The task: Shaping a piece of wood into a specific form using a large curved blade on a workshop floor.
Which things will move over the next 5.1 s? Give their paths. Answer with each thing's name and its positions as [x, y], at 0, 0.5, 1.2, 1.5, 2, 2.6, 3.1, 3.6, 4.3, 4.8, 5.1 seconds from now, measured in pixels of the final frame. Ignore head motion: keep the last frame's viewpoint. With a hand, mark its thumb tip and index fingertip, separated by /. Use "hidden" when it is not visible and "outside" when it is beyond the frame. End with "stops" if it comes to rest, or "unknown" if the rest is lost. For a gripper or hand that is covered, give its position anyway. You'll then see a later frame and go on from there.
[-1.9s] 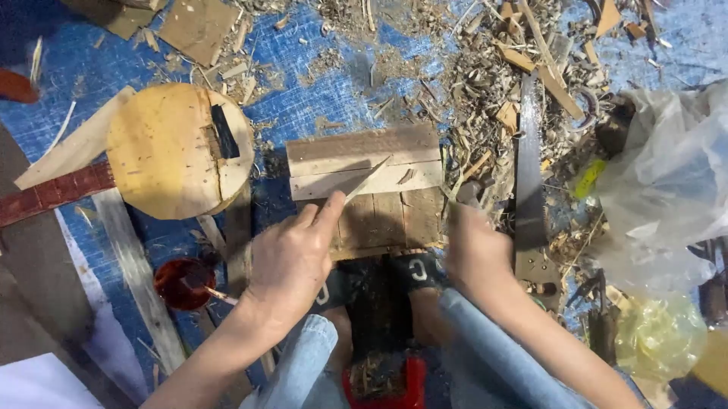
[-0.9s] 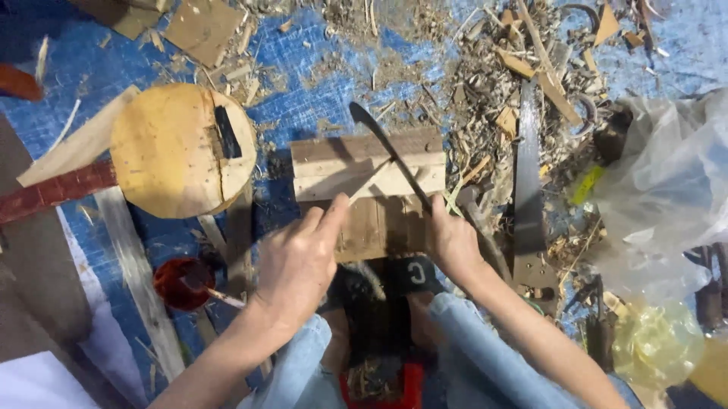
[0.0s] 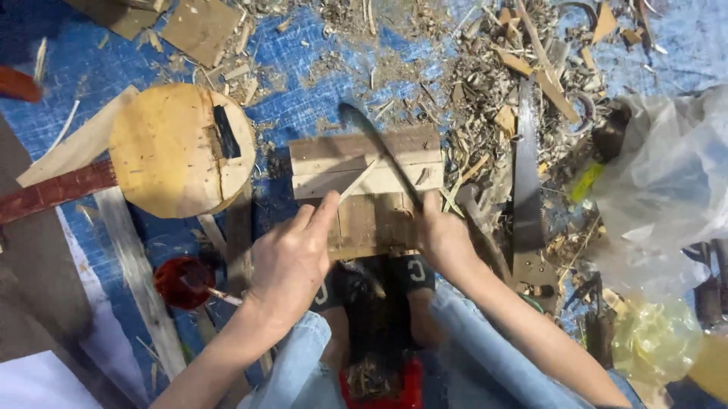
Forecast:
flat rounded wooden board: [342, 198] [344, 199] [338, 199] [340, 194] [336, 196] [336, 197] [326, 185] [331, 222] [344, 233] [356, 239] [356, 237]
curved billhook blade with long handle: [407, 186] [407, 188] [411, 185] [409, 185] [432, 167] [411, 180] [428, 143] [407, 182] [391, 186] stops
left hand: [316, 233]/[334, 196] [318, 237]/[336, 197] [314, 234]/[328, 193] [318, 232]/[332, 190] [314, 222]/[327, 184] [315, 226]/[323, 185] [300, 193]/[321, 165] [288, 218]/[290, 195] [306, 238]/[312, 212] [313, 254]/[316, 226] [313, 242]/[317, 219]
right hand: [429, 230]/[438, 203] [430, 215]/[435, 204] [422, 211]/[427, 205] [428, 213]/[434, 191] [457, 190]/[454, 185] [439, 203]/[429, 192] [471, 163]/[455, 158] [419, 206]/[420, 169] [403, 183]/[401, 181] [412, 173]/[411, 184] [446, 151]/[433, 164]

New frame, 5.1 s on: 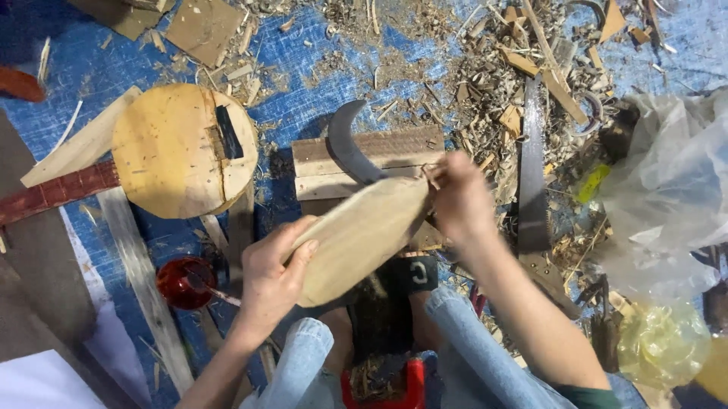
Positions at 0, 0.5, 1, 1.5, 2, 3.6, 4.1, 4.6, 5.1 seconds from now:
flat rounded wooden board: [357, 236] [288, 211] [315, 171] [297, 202] [336, 210] [352, 210] [347, 204] [353, 184] [337, 256]
curved billhook blade with long handle: [384, 182] [412, 201] [417, 189] [429, 176] [414, 198] [451, 219] stops
left hand: [313, 242]/[317, 218] [262, 209]/[270, 189] [292, 166]/[313, 146] [262, 189]/[273, 166] [277, 232]/[275, 212] [307, 207]/[291, 169] [309, 208]/[287, 163] [313, 201]/[293, 160] [310, 359]/[311, 313]
right hand: [450, 150]/[437, 163] [426, 217]/[427, 194] [417, 211]/[416, 201] [431, 207]/[432, 179] [415, 210]/[414, 187] outside [429, 298]/[412, 255] [412, 219]/[403, 212] [437, 293]/[420, 269]

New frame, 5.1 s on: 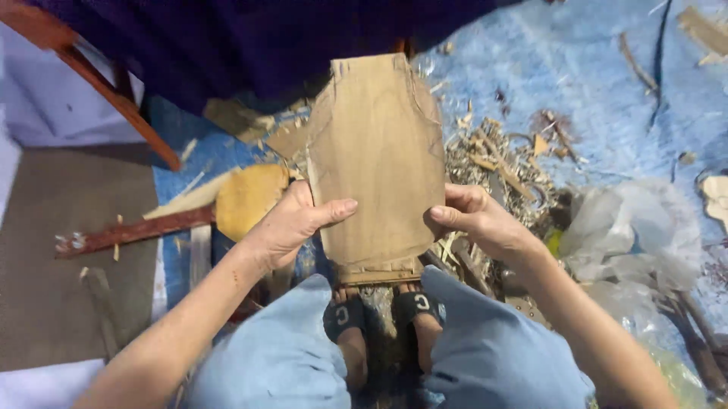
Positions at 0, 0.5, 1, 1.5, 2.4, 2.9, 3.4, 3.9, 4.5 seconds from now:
flat rounded wooden board: [377, 162] [406, 193] [399, 192] [397, 201] [392, 213] [388, 229] [379, 229] [379, 254] [369, 272]
left hand: [357, 208]/[359, 190] [378, 267]/[383, 243] [369, 264]/[369, 239] [366, 267]/[366, 247] [367, 283]/[367, 269] [355, 296]/[359, 279] [347, 299]/[354, 280] [336, 275]/[344, 264] [305, 254]/[325, 255]
right hand: [433, 211]/[422, 202] [470, 237]/[451, 222] [491, 186]/[477, 144] [463, 177]/[471, 128] [465, 173]/[448, 156] [479, 191]/[457, 194] [448, 211]/[440, 214] [434, 217]/[425, 220] [421, 224]/[408, 227]

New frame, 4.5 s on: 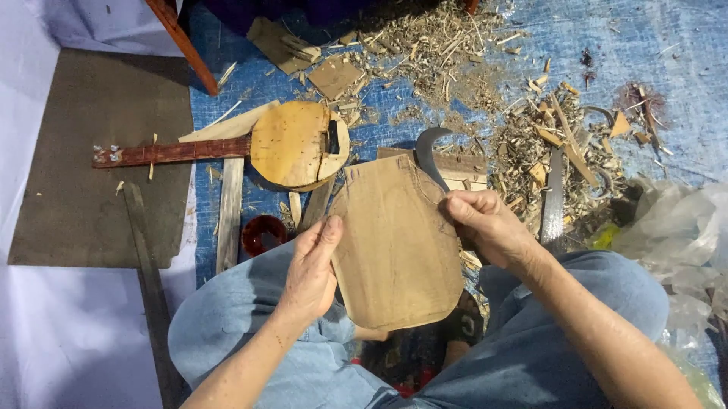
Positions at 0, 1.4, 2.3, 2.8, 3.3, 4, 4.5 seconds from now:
flat rounded wooden board: [395, 244] [400, 250] [396, 256] [405, 256] [403, 265] [421, 270] [433, 234]
left hand: [334, 215]/[353, 219] [358, 254]/[360, 225] [340, 238]/[355, 225] [360, 258]/[371, 250] [357, 254]/[372, 242] [384, 257]/[389, 241] [400, 241]/[402, 239]
right hand: [451, 203]/[437, 208] [456, 227]/[443, 206] [446, 230]/[441, 232] [448, 231]/[469, 248] [457, 235]/[447, 233] [484, 232]/[465, 231] [496, 233]/[493, 220]

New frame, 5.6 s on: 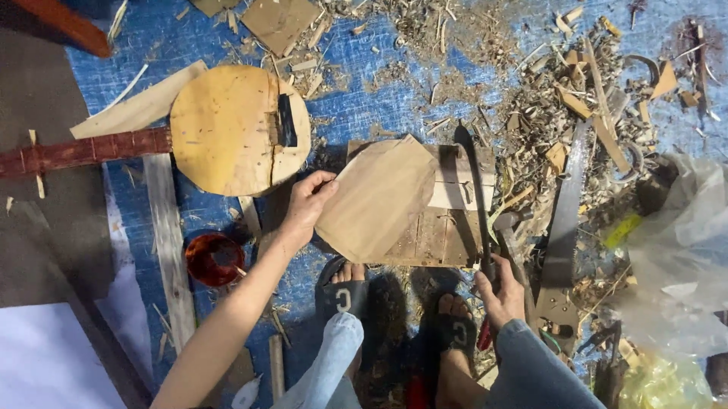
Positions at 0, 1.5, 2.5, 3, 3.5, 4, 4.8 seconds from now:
flat rounded wooden board: [375, 200] [369, 205] [399, 185] [414, 182] [421, 186] [420, 180] [414, 180]
curved billhook blade with long handle: [486, 244] [484, 255] [491, 246] [498, 244] [493, 245] [574, 232] [553, 240]
left hand: [339, 185]/[341, 182] [386, 150]/[380, 141] [375, 197]/[370, 161] [389, 192]/[388, 167] [398, 197]/[402, 174] [397, 193]/[397, 167] [395, 200]/[394, 179]
right hand: [476, 274]/[486, 255] [476, 291]/[478, 272] [480, 287]/[484, 259] [485, 283]/[488, 248] [480, 282]/[475, 254] [510, 291]/[516, 253] [518, 278]/[515, 265]

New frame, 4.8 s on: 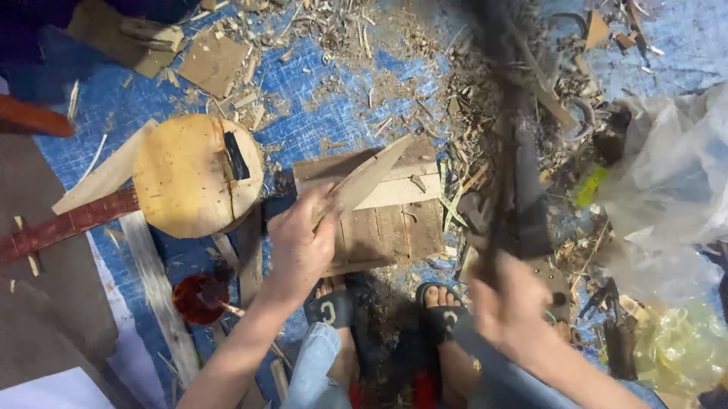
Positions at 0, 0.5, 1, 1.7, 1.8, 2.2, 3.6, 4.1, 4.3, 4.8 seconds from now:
flat rounded wooden board: [358, 184] [363, 190] [358, 186] [360, 219] [365, 230] [388, 210] [344, 239] stops
curved billhook blade with long handle: [496, 222] [429, 224] [421, 223] [506, 224] [499, 200] [468, 204] [440, 267] [435, 265] [432, 264] [433, 258]
left hand: [344, 207]/[337, 187] [355, 213]/[350, 192] [346, 208]/[342, 194] [323, 206]/[317, 192] [327, 208]/[321, 192] [410, 245]/[395, 179] [350, 280]/[365, 268] [342, 286]/[362, 269] [341, 284]/[360, 267] [341, 276]/[357, 261]
right hand: [487, 260]/[483, 248] [432, 260]/[427, 248] [426, 259]/[429, 243] [452, 267]/[470, 240] [452, 256]/[471, 213] [443, 242]/[453, 231] [452, 301]/[452, 290] [444, 299]/[441, 282] [443, 298]/[439, 281] [440, 291]/[440, 273]

